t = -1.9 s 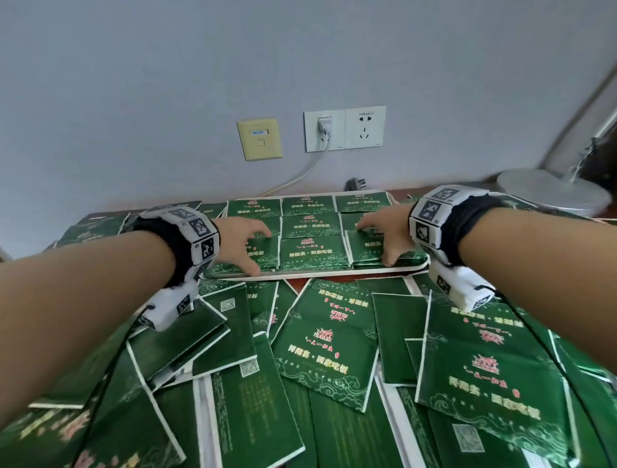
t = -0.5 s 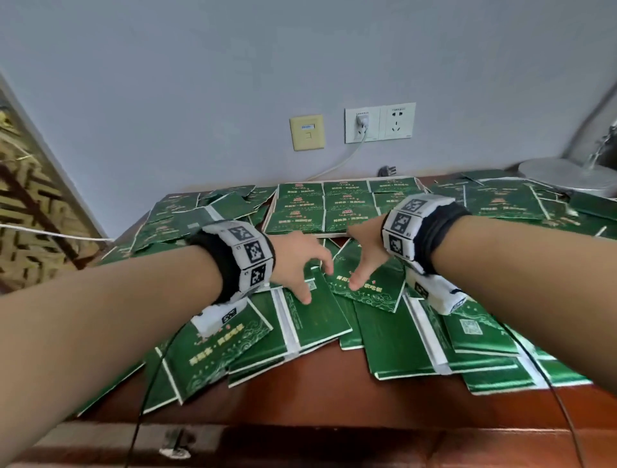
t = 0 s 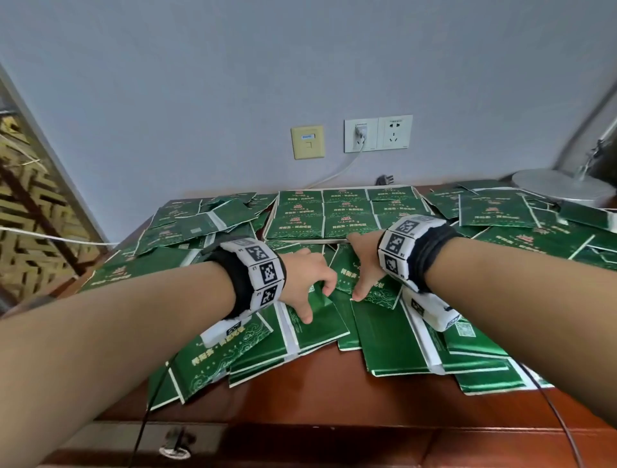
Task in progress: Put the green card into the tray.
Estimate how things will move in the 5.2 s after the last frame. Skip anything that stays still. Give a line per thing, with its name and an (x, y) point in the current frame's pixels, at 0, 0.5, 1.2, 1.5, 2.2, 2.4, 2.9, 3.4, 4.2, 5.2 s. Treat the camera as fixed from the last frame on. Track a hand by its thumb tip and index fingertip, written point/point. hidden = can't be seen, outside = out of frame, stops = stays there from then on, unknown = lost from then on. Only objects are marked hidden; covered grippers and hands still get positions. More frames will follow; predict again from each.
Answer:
green card with gold lettering: (366, 279) (377, 237) (405, 266) (400, 263) (385, 207) (362, 202) (341, 195) (343, 203) (347, 207) (347, 207)
green card with gold lettering: hidden (339, 277) (363, 273) (371, 274) (350, 222) (315, 192) (308, 195) (305, 207) (296, 209) (296, 209)
green card with gold lettering: (348, 328) (348, 328) (348, 328) (348, 328) (348, 328) (348, 328) (348, 328) (348, 328) (348, 328) (348, 314)
left hand: (313, 322)/(326, 293) (338, 243)/(331, 230) (356, 309)/(342, 281) (367, 306)/(355, 279) (339, 247)/(336, 223) (305, 213)/(306, 191) (298, 211)/(303, 194) (303, 206)/(309, 197) (345, 304)/(345, 273) (349, 302)/(342, 266)
right hand: (354, 301)/(354, 242) (359, 227)/(361, 217) (381, 286)/(401, 265) (397, 280)/(408, 263) (396, 227)/(400, 217) (379, 217)/(378, 205) (360, 206)/(348, 199) (352, 204)/(346, 203) (365, 300)/(368, 268) (368, 291)/(371, 266)

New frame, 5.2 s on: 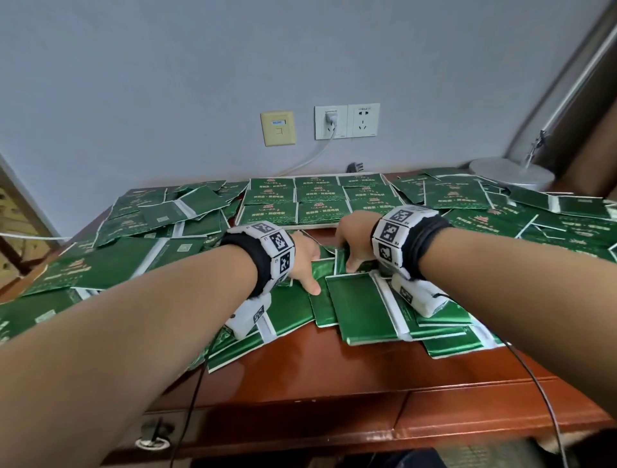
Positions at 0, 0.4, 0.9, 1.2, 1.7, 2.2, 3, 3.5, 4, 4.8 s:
green card with gold lettering: (323, 297) (299, 262) (240, 261) (248, 269) (264, 269) (287, 256) (342, 183) (378, 185) stops
green card with gold lettering: (349, 262) (346, 243) (300, 257) (291, 262) (319, 232) (309, 245) (377, 145) (387, 154) (357, 172) (359, 176)
left hand: (325, 283)/(317, 250) (307, 219)/(289, 222) (224, 211)/(222, 212) (250, 222)/(240, 218) (290, 220)/(251, 239) (293, 285)/(269, 249) (339, 205)/(335, 167) (371, 198)/(378, 178) (373, 191)/(376, 185) (375, 194)/(375, 182)
right hand: (343, 272)/(344, 249) (341, 220)/(344, 214) (305, 252)/(305, 225) (305, 294)/(302, 235) (328, 236)/(327, 219) (315, 270)/(323, 235) (385, 166)/(393, 138) (398, 162)/(400, 144) (368, 179)/(359, 163) (370, 170)/(358, 161)

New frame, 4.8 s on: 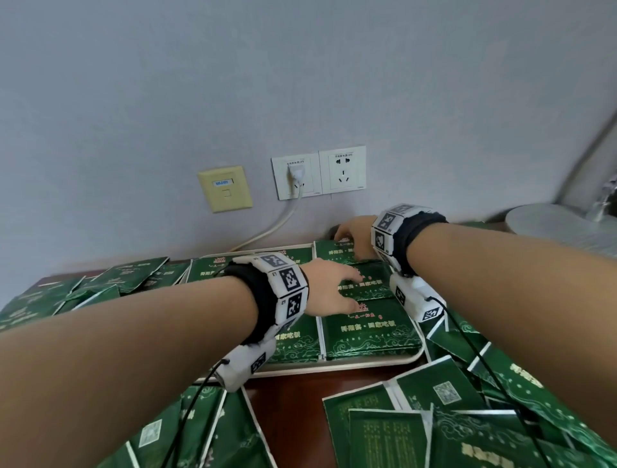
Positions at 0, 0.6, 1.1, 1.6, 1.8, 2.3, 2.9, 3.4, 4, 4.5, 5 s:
green card with gold lettering: (367, 283) (342, 317) stops
green card with gold lettering: outside outside outside outside outside outside outside outside (171, 331) (225, 256) (227, 267)
green card with gold lettering: (400, 396) (400, 396) (366, 439) (360, 448) (320, 464) outside outside outside (262, 332) (271, 247) (275, 261)
left hand: (360, 301)/(363, 272) (278, 452)/(296, 393) outside outside (112, 450)/outside outside outside outside/(168, 441) (141, 390)/(169, 301) (203, 284)/(225, 238) (209, 287)/(234, 255)
right hand: (356, 246)/(340, 229) (348, 385)/(333, 336) outside/(354, 434) (291, 457)/(316, 431) (219, 443)/(251, 424) outside/(240, 444) outside outside/(250, 461) (279, 411)/(260, 306) (280, 280)/(276, 233) (278, 276)/(273, 244)

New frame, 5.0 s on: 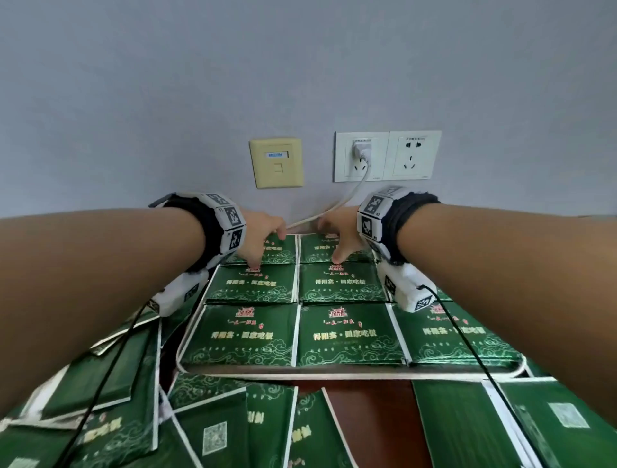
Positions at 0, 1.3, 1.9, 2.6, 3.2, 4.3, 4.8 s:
green card with gold lettering: (273, 249) (256, 258) stops
green card with gold lettering: (316, 432) (316, 432) (352, 437) (338, 436) outside (371, 447) (361, 448)
green card with gold lettering: (268, 420) (268, 420) (278, 402) (269, 395) (258, 411) (256, 413) (256, 401)
left hand: (254, 269)/(280, 237) outside outside outside outside/(212, 453) outside/(280, 432) outside/(270, 400)
right hand: (333, 265)/(323, 229) outside/(294, 452) outside/(298, 435) outside/(310, 461) outside outside outside/(390, 461)

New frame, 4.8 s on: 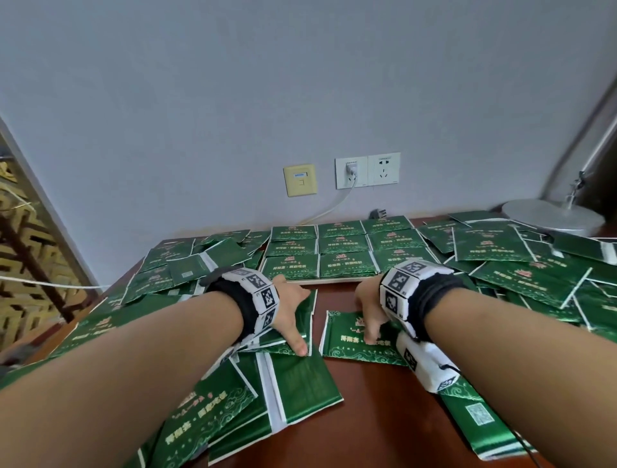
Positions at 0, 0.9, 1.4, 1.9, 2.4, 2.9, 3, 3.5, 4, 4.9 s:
green card with gold lettering: (362, 338) (361, 337) (362, 336) (355, 322) (345, 286) (344, 228) (340, 223) (334, 228) (334, 227) (339, 229)
green card with gold lettering: (297, 320) (290, 330) (290, 275) (290, 328) (299, 298) (298, 229) (303, 223) (301, 232) (301, 230) (291, 232)
left hand: (307, 354)/(308, 287) (312, 311)/(307, 311) (304, 231)/(310, 234) (296, 354)/(293, 306) (296, 318)/(300, 282) (295, 243)/(301, 219) (298, 235)/(305, 213) (296, 240)/(304, 227) (298, 233)/(308, 221) (262, 355)/(273, 313)
right hand: (367, 344)/(368, 311) (366, 344)/(368, 312) (368, 343)/(370, 314) (358, 304)/(356, 303) (356, 324)/(354, 268) (361, 250)/(353, 218) (354, 240)/(348, 212) (339, 239)/(332, 218) (336, 236)/(324, 215) (281, 352)/(302, 318)

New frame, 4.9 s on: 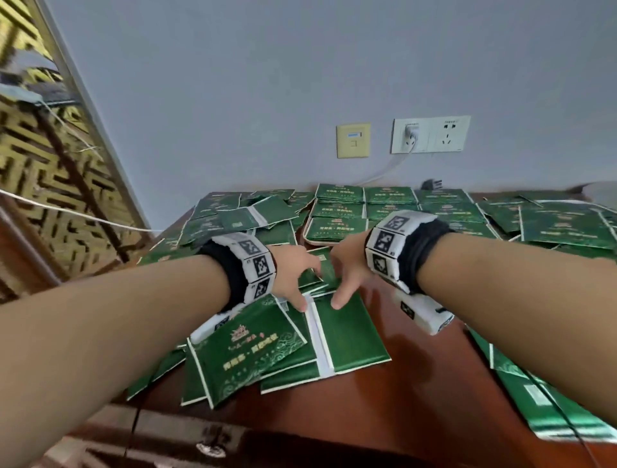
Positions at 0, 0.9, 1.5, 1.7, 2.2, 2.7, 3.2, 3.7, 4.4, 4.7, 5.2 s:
green card with gold lettering: (323, 338) (336, 337) (374, 309) (390, 284) (393, 294) (394, 292) (390, 273) (388, 279) (404, 232) (398, 196) (391, 202)
green card with gold lettering: (246, 347) (246, 347) (251, 352) (280, 339) (315, 363) (323, 322) (324, 291) (344, 298) (356, 237) (357, 194) (352, 203)
left hand: (309, 308)/(320, 271) (303, 303)/(314, 266) (290, 323)/(290, 322) (320, 291)/(319, 294) (350, 359)/(330, 288) (326, 355)/(336, 270) (333, 281)/(335, 247) (348, 328)/(338, 277) (351, 259)/(351, 224) (352, 215)/(352, 186) (347, 215)/(356, 198)
right hand: (329, 308)/(349, 279) (345, 314)/(358, 282) (391, 261)/(387, 259) (387, 246)/(380, 243) (385, 311)/(375, 254) (386, 322)/(384, 270) (391, 312)/(376, 252) (391, 312)/(369, 260) (408, 267)/(399, 217) (402, 228)/(395, 184) (395, 216)/(388, 191)

